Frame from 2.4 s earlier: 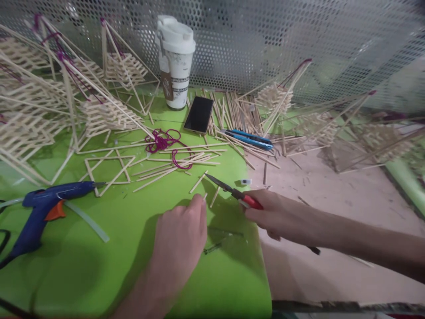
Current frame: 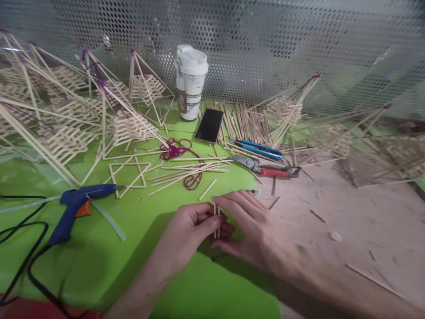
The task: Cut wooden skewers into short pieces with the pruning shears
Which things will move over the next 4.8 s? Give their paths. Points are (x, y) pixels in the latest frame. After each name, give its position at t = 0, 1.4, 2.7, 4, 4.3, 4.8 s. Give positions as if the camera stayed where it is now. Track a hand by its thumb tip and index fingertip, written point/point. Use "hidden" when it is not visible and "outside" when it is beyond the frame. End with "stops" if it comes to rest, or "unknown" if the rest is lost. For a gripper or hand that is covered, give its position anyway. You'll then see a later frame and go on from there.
bunch of short skewer pieces: (216, 221) (175, 191) (158, 189) (192, 197) (193, 194) (197, 196)
single short skewer piece: (208, 189) (204, 208) (225, 205) (235, 210) stops
left hand: (222, 219)/(227, 222) (179, 186)/(180, 185) (161, 183)/(164, 181) (200, 193)/(202, 191) (199, 192)/(203, 189) (202, 196)/(203, 191)
right hand: (210, 242)/(211, 201) (214, 210)/(210, 206) (226, 210)/(223, 210) (219, 184)/(224, 196) (202, 194)/(200, 206) (205, 196)/(206, 202)

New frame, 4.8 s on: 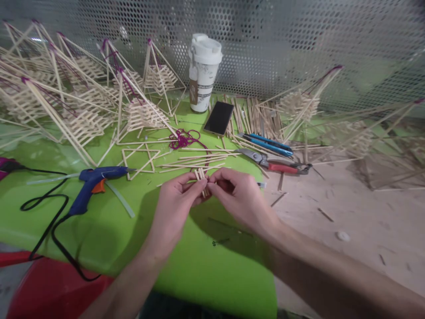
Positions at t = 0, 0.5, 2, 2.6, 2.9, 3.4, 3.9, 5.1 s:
bunch of short skewer pieces: (203, 183) (206, 188) (207, 191) (213, 198) (225, 223) (256, 195) (252, 197) (259, 193)
left hand: (208, 182)/(209, 179) (215, 188)/(214, 188) (218, 189)/(223, 197) (229, 200)/(231, 207) (243, 229)/(239, 235) (263, 202)/(250, 204) (255, 200)/(238, 210) (260, 189)/(245, 207)
right hand: (211, 183)/(211, 189) (205, 208)/(200, 174) (203, 210)/(197, 175) (214, 187)/(210, 175) (228, 210)/(230, 212) (271, 191)/(266, 193) (264, 192)/(260, 199) (276, 191)/(271, 205)

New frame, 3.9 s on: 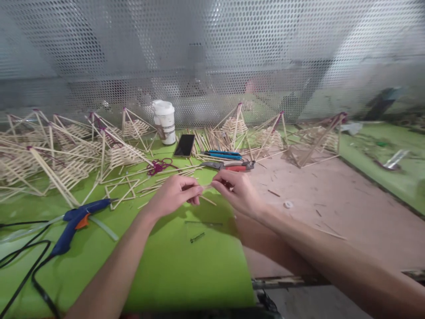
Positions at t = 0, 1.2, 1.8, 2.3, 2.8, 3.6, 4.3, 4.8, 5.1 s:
bunch of short skewer pieces: (207, 188) (205, 181) (169, 156) (160, 155) (179, 162) (185, 164) (203, 186) (206, 184) (190, 174)
small clear plastic bag: (203, 236) (203, 236) (203, 238) (224, 213) (235, 210) (251, 204) hidden hidden hidden
left hand: (206, 188)/(200, 202) (197, 175)/(198, 193) (165, 157)/(166, 170) (158, 154)/(159, 168) (172, 160)/(173, 176) (179, 165)/(180, 178) (207, 186)/(202, 197) (210, 185)/(211, 192) (196, 173)/(199, 173)
right hand: (212, 182)/(214, 189) (216, 178)/(219, 190) (198, 241)/(196, 237) (240, 214)/(243, 221) unknown

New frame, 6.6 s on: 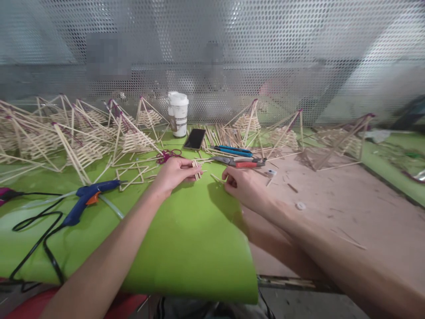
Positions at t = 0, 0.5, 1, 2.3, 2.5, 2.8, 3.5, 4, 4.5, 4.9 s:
bunch of short skewer pieces: (197, 170) (200, 172) (209, 177) (215, 177) (216, 178) (215, 180) (217, 178) (217, 178) (212, 178) (212, 175)
single short skewer piece: (218, 181) (219, 180) (213, 171) (225, 165) (224, 168) (221, 174) (224, 172) (223, 172) (225, 161) (213, 170)
left hand: (207, 169)/(203, 170) (208, 172)/(207, 172) (218, 178)/(214, 176) (224, 182)/(221, 180) (226, 184)/(221, 182) (226, 184)/(221, 182) (227, 181)/(226, 179) (228, 184)/(227, 181) (222, 178)/(219, 177) (221, 174)/(218, 172)
right hand: (230, 184)/(225, 182) (229, 185)/(225, 182) (221, 180)/(220, 177) (228, 181)/(222, 177) (228, 180)/(220, 178) (227, 182)/(220, 184) (227, 181)/(225, 185) (227, 181)/(225, 185) (224, 178)/(223, 167) (220, 183)/(218, 182)

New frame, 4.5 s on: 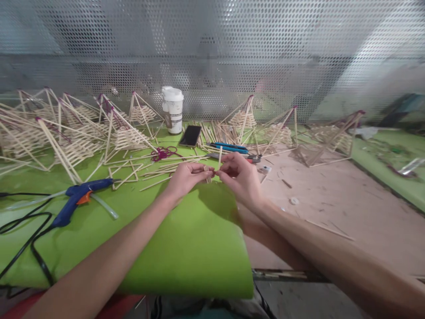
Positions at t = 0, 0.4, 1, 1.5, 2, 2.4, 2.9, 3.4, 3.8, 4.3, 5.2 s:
bunch of short skewer pieces: (208, 175) (208, 172) (206, 168) (206, 169) (205, 168) (205, 168) (208, 167) (212, 207) (212, 205) (188, 178) (187, 181)
single short skewer piece: (220, 158) (209, 167) (208, 166) (208, 166) (208, 167) (207, 167) (210, 167) hidden hidden hidden hidden
left hand: (218, 174)/(215, 174) (217, 171)/(214, 169) (213, 168)/(212, 164) (215, 168)/(213, 165) (212, 166)/(211, 163) (211, 164)/(210, 161) (215, 165)/(213, 162) (227, 224)/(206, 230) (225, 214)/(217, 232) (199, 176)/(206, 183) (199, 175)/(208, 185)
right hand: (220, 174)/(219, 164) (216, 179)/(214, 178) (214, 178)/(218, 188) (214, 177)/(218, 187) (215, 181)/(217, 189) (213, 175)/(215, 189) (207, 174)/(214, 189) (219, 207)/(237, 214) (214, 207)/(239, 209) (238, 164)/(238, 163) (234, 162)/(222, 166)

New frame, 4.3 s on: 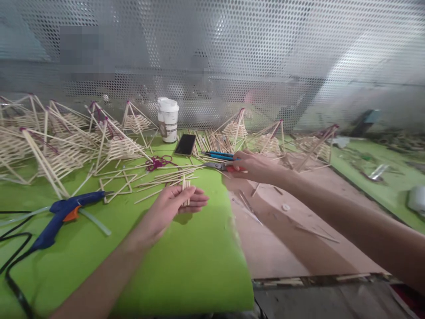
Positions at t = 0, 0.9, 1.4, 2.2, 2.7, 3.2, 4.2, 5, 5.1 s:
red-handled pruning shears: (227, 167) (231, 169) (216, 188) (220, 193) (223, 191) (222, 195) (221, 195) (226, 181) (228, 180)
bunch of short skewer pieces: (186, 190) (185, 192) (187, 197) (187, 205) stops
left hand: (197, 187)/(203, 194) (197, 186)/(205, 196) (198, 189)/(206, 200) (202, 197)/(206, 211) (200, 193)/(206, 210) (200, 195)/(205, 209) (198, 193)/(201, 208) (200, 198)/(200, 215) (200, 198)/(203, 213)
right hand: (232, 173)/(233, 171) (231, 173)/(218, 176) (219, 197)/(211, 198) (224, 201)/(226, 206) (227, 200)/(232, 204) (227, 204)/(233, 208) (224, 219)/(235, 217) (217, 198)/(237, 199) (218, 197)/(239, 201)

